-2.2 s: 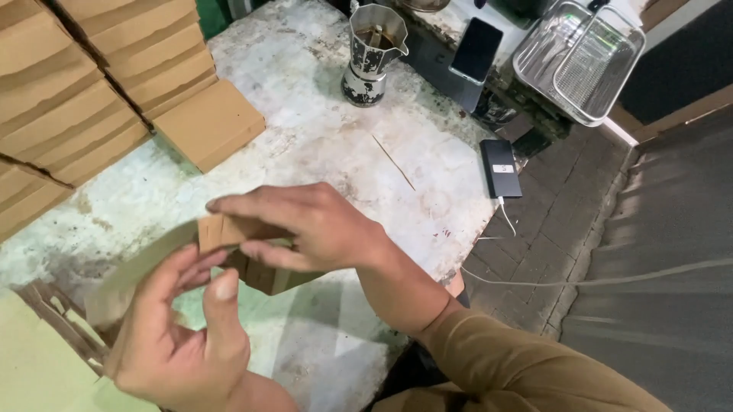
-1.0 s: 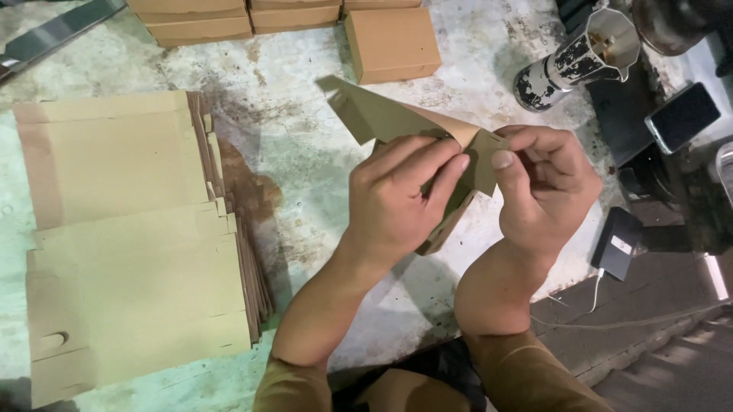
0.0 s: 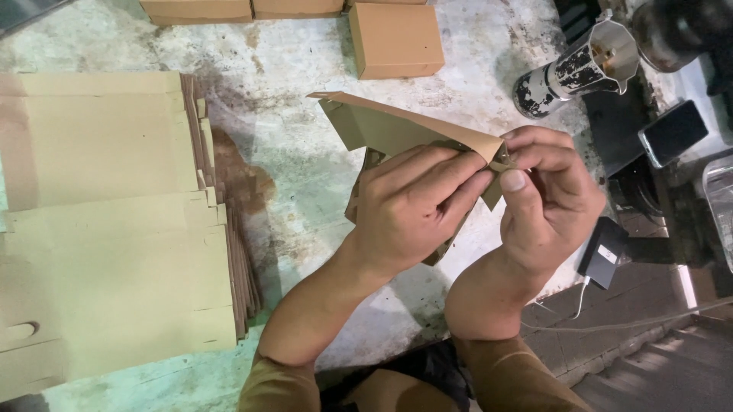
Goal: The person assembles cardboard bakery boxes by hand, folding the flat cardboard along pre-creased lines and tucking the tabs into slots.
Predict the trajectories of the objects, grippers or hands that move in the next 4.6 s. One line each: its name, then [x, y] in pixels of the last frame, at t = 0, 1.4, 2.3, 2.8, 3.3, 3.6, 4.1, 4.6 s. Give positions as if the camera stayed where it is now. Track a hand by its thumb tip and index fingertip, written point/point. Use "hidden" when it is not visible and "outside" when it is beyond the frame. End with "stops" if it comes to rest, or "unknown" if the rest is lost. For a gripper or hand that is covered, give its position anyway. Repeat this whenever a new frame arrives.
brown cardboard bakery box: [410, 140] [414, 148] [411, 131] [410, 129] [446, 174] [413, 121] [496, 168] [489, 136]
left hand: [488, 164]/[486, 156] [495, 186]/[489, 177] [478, 165]/[480, 135] [477, 169]/[474, 168] [396, 130]/[367, 71] [366, 118]/[372, 77] [501, 172]/[507, 147] [467, 146]/[465, 144]
right hand: [509, 169]/[516, 163] [512, 170]/[515, 168] [486, 179]/[489, 155] [467, 170]/[504, 134] [544, 169]/[579, 150] [516, 144]/[551, 137] [557, 169]/[533, 161] [495, 150]/[500, 147]

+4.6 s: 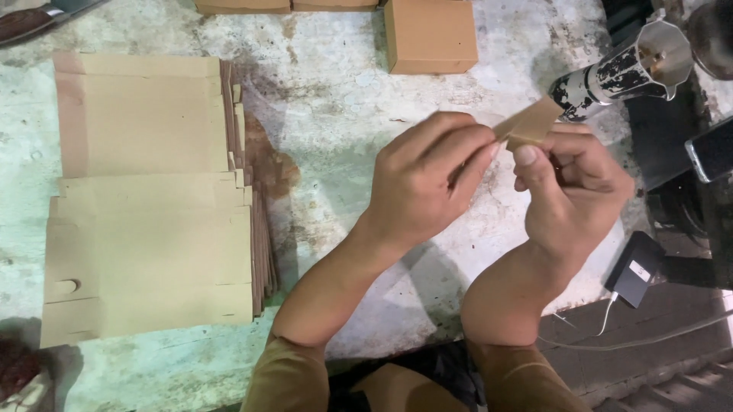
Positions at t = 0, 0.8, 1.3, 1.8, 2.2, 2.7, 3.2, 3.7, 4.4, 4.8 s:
brown cardboard bakery box: [518, 132] [530, 137] [529, 146] [513, 135] [536, 123] [500, 151] [490, 145] [474, 118] [524, 113] [537, 112]
left hand: [494, 140]/[492, 137] [501, 151]/[505, 136] [501, 159]/[504, 154] [524, 193]/[519, 182] [510, 190]/[537, 167] [496, 171]/[502, 157] [455, 130]/[453, 118] [357, 79]/[352, 57] [411, 105]/[420, 64] [409, 107]/[419, 68]
right hand: [523, 147]/[529, 145] [526, 157]/[539, 146] [512, 166]/[514, 149] [531, 191]/[517, 176] [515, 186]/[508, 168] [483, 157]/[474, 160] [471, 152]/[480, 155] [553, 140]/[538, 95] [616, 141]/[616, 109] [644, 140]/[632, 107]

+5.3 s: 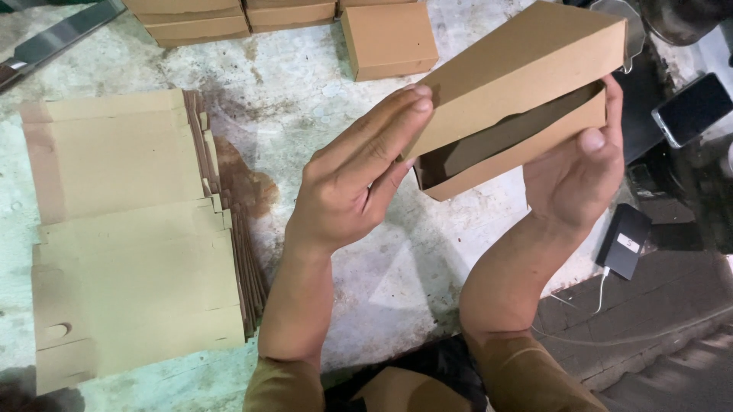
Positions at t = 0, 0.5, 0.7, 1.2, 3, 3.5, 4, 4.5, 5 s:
brown cardboard bakery box: [515, 101] [498, 82] [480, 76] [466, 70] hidden outside [394, 26] [413, 25] [413, 25]
left hand: [409, 144]/[419, 111] [437, 152]/[417, 105] [431, 145]/[410, 100] [435, 147]/[415, 99] [428, 225]/[431, 184] [378, 245]/[366, 179] [387, 248]/[374, 180] [397, 245]/[387, 168] [406, 255]/[399, 175]
right hand: [589, 132]/[594, 74] [473, 208]/[536, 137] [465, 164]/[488, 132] [460, 153]/[476, 118] unknown

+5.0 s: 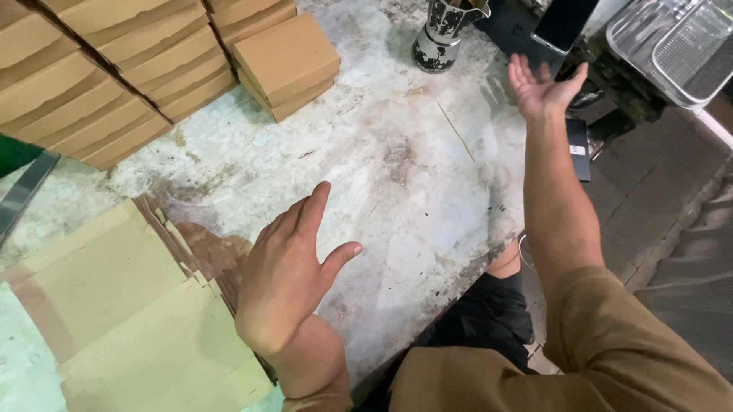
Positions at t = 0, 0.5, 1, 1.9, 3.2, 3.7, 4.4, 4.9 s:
smartphone: [564, 21] [558, 30] [517, 80] [491, 86] [490, 83] [492, 83] [493, 81] [490, 90]
left hand: [358, 247]/[323, 185] [356, 244]/[321, 182] [353, 241]/[319, 182] [370, 249]/[341, 186] stops
right hand: [582, 64]/[541, 58] [574, 50]/[540, 30] [538, 82]/[502, 67] [498, 98]/[487, 85] [502, 97]/[475, 78] [492, 109]/[476, 78] [491, 106]/[476, 78] [513, 83]/[489, 77]

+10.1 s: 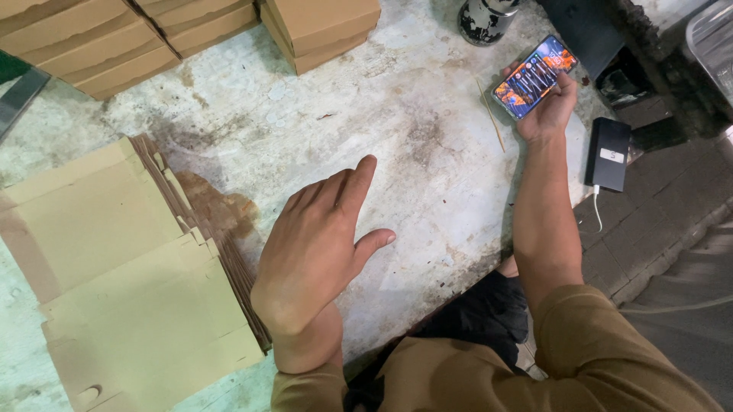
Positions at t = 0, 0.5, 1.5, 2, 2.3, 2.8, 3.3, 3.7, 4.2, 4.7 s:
smartphone: [535, 77] [535, 77] [535, 77] [534, 77] [534, 77] [533, 76] [539, 72] [568, 62] [576, 77] [546, 56]
left hand: [393, 238]/[372, 162] [393, 238]/[373, 162] [395, 238]/[375, 163] [395, 238]/[375, 163] [395, 238]/[375, 162] [396, 238]/[376, 163] [450, 276]/[453, 209] [443, 228]/[434, 182] [439, 214]/[424, 180] [440, 209]/[430, 181]
right hand: [560, 73]/[534, 59] [560, 74]/[535, 60] [559, 72]/[532, 59] [559, 73]/[532, 59] [559, 72]/[534, 59] [559, 73]/[530, 59] [535, 98]/[549, 71] [593, 74]/[545, 49] [612, 86]/[560, 61] [525, 91]/[556, 53]

